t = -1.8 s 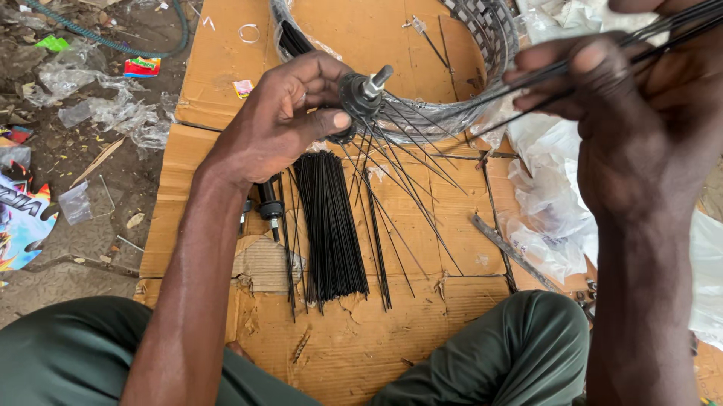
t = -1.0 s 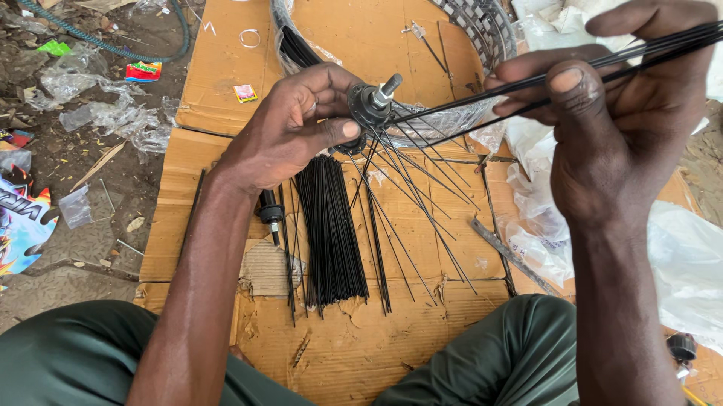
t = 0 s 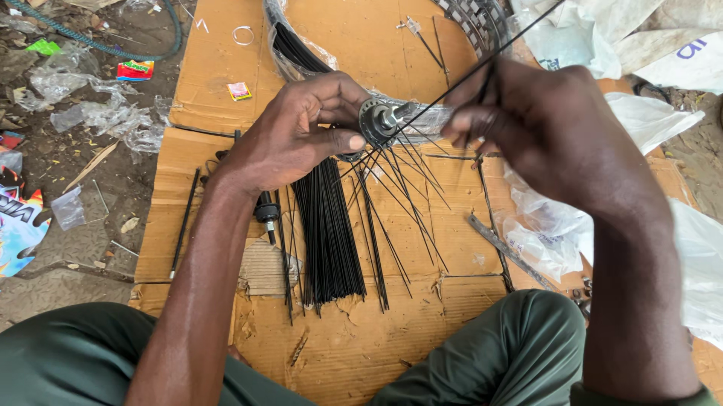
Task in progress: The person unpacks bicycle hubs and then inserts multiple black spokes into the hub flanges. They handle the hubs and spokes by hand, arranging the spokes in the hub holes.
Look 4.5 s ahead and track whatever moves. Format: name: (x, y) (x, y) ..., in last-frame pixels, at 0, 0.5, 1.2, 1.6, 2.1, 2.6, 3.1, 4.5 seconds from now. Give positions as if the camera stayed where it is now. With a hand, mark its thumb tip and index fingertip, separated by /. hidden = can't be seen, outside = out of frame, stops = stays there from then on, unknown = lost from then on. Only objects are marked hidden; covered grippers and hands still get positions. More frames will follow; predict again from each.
black bicycle hub with axle: (376, 122) (369, 114) (372, 106) (375, 107) (375, 107) (379, 110) (376, 105) (362, 104)
handful of black spokes: (488, 85) (554, 75) (521, 96) (464, 107) (568, 68) (544, 78) (541, 88) hidden
left hand: (363, 148)/(370, 115) (357, 141)/(363, 108) (367, 133)/(362, 100) (371, 135)/(365, 101) (365, 135)/(363, 102) (373, 138)/(369, 107) (367, 135)/(363, 101) (358, 117)/(374, 91)
right hand: (474, 99)/(478, 89) (543, 49)/(567, 38) (484, 75)/(506, 66) (432, 130)/(440, 131) (592, 45)/(625, 4) (544, 53)/(580, 36) (511, 76)/(530, 70) (372, 216)/(385, 200)

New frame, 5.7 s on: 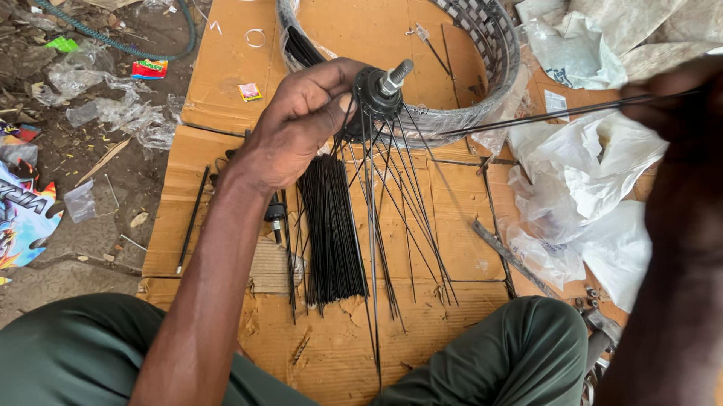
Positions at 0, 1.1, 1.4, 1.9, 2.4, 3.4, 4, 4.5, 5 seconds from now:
black bicycle hub with axle: (373, 101) (376, 105) (378, 107) (377, 106) (381, 112) (385, 91) (388, 95) (397, 112) (384, 105)
few black spokes: (587, 108) (550, 90) (503, 107) (538, 94) hidden hidden hidden hidden hidden
single black spoke: hidden hidden hidden hidden hidden (584, 110) (549, 119) hidden hidden
left hand: (360, 103)/(384, 88) (363, 106)/(389, 91) (365, 107)/(390, 93) (366, 107)/(390, 94) (369, 121)/(388, 99) (381, 106)/(386, 78) (388, 112)/(393, 82) (400, 125)/(413, 98) (367, 107)/(410, 91)
right hand: (712, 106)/(667, 111) (542, 92)/(575, 67) (461, 131)/(468, 76) (491, 91)/(522, 71) (462, 146)/(453, 138) (656, 125)/(671, 97) (567, 115)/(600, 112) (536, 133)/(472, 95) (389, 245)/(333, 226)

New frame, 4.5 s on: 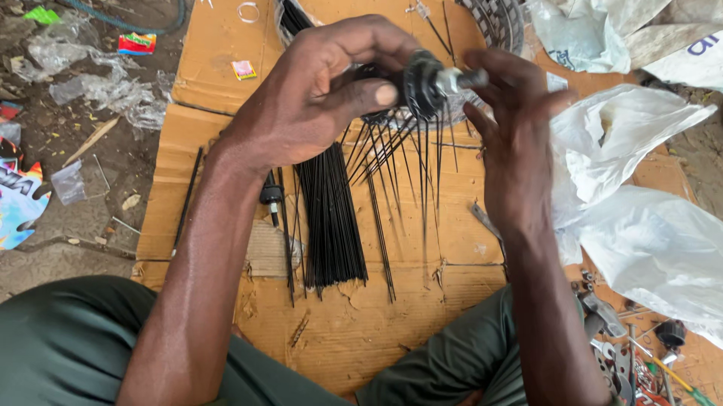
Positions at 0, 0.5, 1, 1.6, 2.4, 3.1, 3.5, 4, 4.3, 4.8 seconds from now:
black bicycle hub with axle: (402, 88) (388, 81) (459, 223) (338, 134) (324, 115) (332, 123) (336, 128) (340, 130) (343, 131) (352, 136)
small bunch of black spokes: (381, 231) (381, 231) (381, 231) (381, 231) (389, 203) (435, 185) (432, 194) (441, 193) (429, 188) (595, 86)
left hand: (405, 101)/(419, 73) (370, 83)/(416, 65) (556, 133)/(494, 77) (347, 58)/(343, 62) (266, 7)/(296, 37) (279, 16)/(305, 52) (295, 22)/(310, 49) (312, 27)/(317, 42) (314, 28)/(319, 41) (336, 29)/(343, 54)
right hand: (549, 111)/(480, 71) (390, 228)/(332, 210) (486, 75)/(493, 62) (376, 184)/(405, 160) (387, 178)/(385, 180) (418, 183)/(416, 170) (406, 199)/(410, 184) (424, 196)/(426, 182) (388, 201)/(388, 185) (514, 110)/(552, 71)

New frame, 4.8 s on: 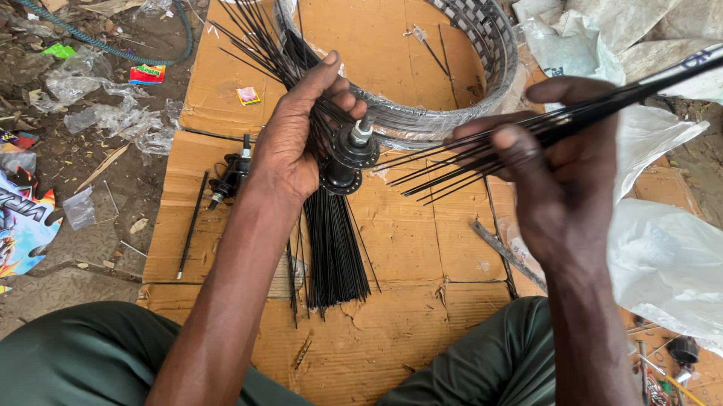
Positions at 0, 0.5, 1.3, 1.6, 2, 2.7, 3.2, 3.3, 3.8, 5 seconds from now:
black bicycle hub with axle: (349, 159) (352, 161) (356, 150) (357, 144) (358, 143) (364, 147) (362, 150) (362, 151) (361, 152) (369, 165)
small bunch of black spokes: (548, 126) (486, 134) (469, 132) (544, 126) (530, 123) (466, 131) (569, 121) (567, 121) (579, 127) (547, 120)
left hand: (330, 60)/(338, 82) (332, 62)/(340, 84) (316, 56)/(330, 78) (307, 49)/(320, 75) (310, 48)/(322, 74) (318, 58)/(332, 79) (321, 57)/(334, 79) (323, 59)/(337, 80) (322, 60)/(336, 80) (348, 73)/(351, 90)
right hand: (501, 133)/(536, 96) (463, 160)/(472, 138) (446, 174)/(455, 156) (493, 128)/(521, 97) (472, 130)/(496, 116) (440, 171)/(448, 162) (546, 113)/(582, 83) (550, 106)/(586, 92) (587, 113)/(614, 108) (523, 116)/(551, 98)

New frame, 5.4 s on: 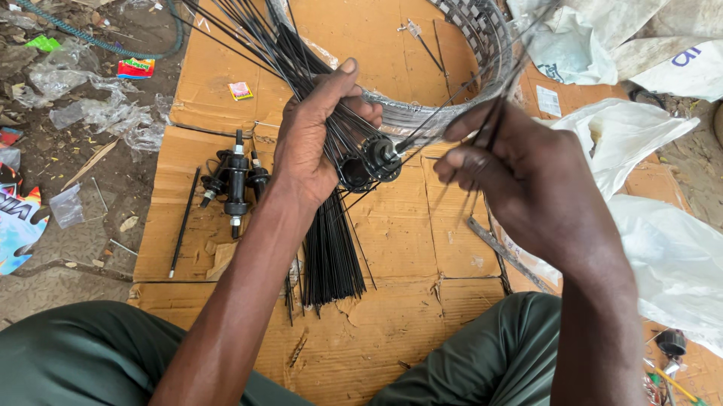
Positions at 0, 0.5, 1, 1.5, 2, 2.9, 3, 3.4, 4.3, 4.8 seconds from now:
black bicycle hub with axle: (371, 165) (361, 159) (364, 161) (366, 165) (365, 164) (363, 149) (368, 143) (372, 134) (325, 126) (304, 146)
small bunch of black spokes: (497, 113) (566, 109) (533, 94) (542, 75) (485, 104) hidden hidden hidden hidden hidden
left hand: (348, 68)/(353, 88) (336, 64)/(342, 84) (339, 65)/(346, 85) (343, 67)/(350, 88) (343, 64)/(349, 84) (327, 31)/(337, 58) (324, 23)/(336, 49) (327, 2)/(320, 38) (235, 24)/(258, 44) (246, 13)/(263, 54)
right hand: (470, 146)/(471, 130) (541, 85)/(576, 70) (502, 84)/(512, 66) (516, 59)/(529, 46) (439, 128)/(432, 100) (372, 183)/(371, 171) (389, 173)/(367, 156) (338, 239)/(328, 205) (441, 210)/(435, 182) (388, 272)/(370, 226)

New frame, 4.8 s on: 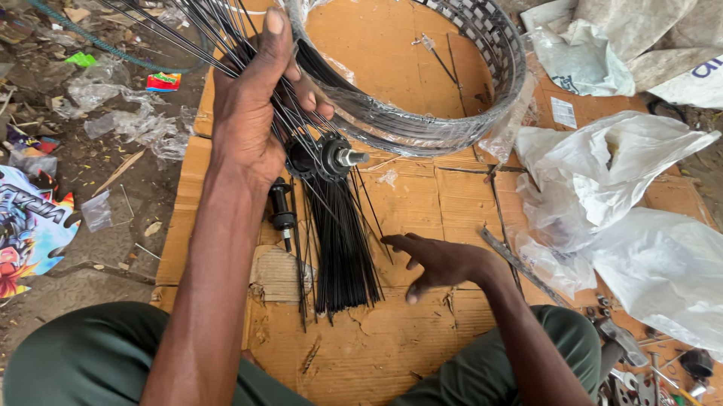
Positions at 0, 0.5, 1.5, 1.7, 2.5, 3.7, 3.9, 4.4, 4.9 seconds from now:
black bicycle hub with axle: (322, 157) (297, 150) (338, 168) (343, 174) (352, 178) (364, 183) (358, 166) (355, 158) (356, 160)
bunch of black spokes: hidden (353, 229) (607, 129) (601, 116) (562, 128) (459, 114) (530, 116) (540, 108) (533, 108)
left hand: (271, 34)/(286, 70) (226, 12)/(239, 58) (305, 47)/(303, 85) (318, 57)/(313, 89) (331, 71)/(325, 100) (340, 73)/(338, 101) (315, 55)/(320, 91) (298, 50)/(309, 87) (304, 54)/(313, 89)
right hand: (401, 282)/(383, 235) (356, 204)/(355, 201) (564, 139)/(569, 109) (560, 112)/(580, 80) (523, 140)/(565, 111) (448, 158)/(448, 149) (489, 128)/(486, 121) (499, 108)/(540, 88) (490, 114)/(527, 97)

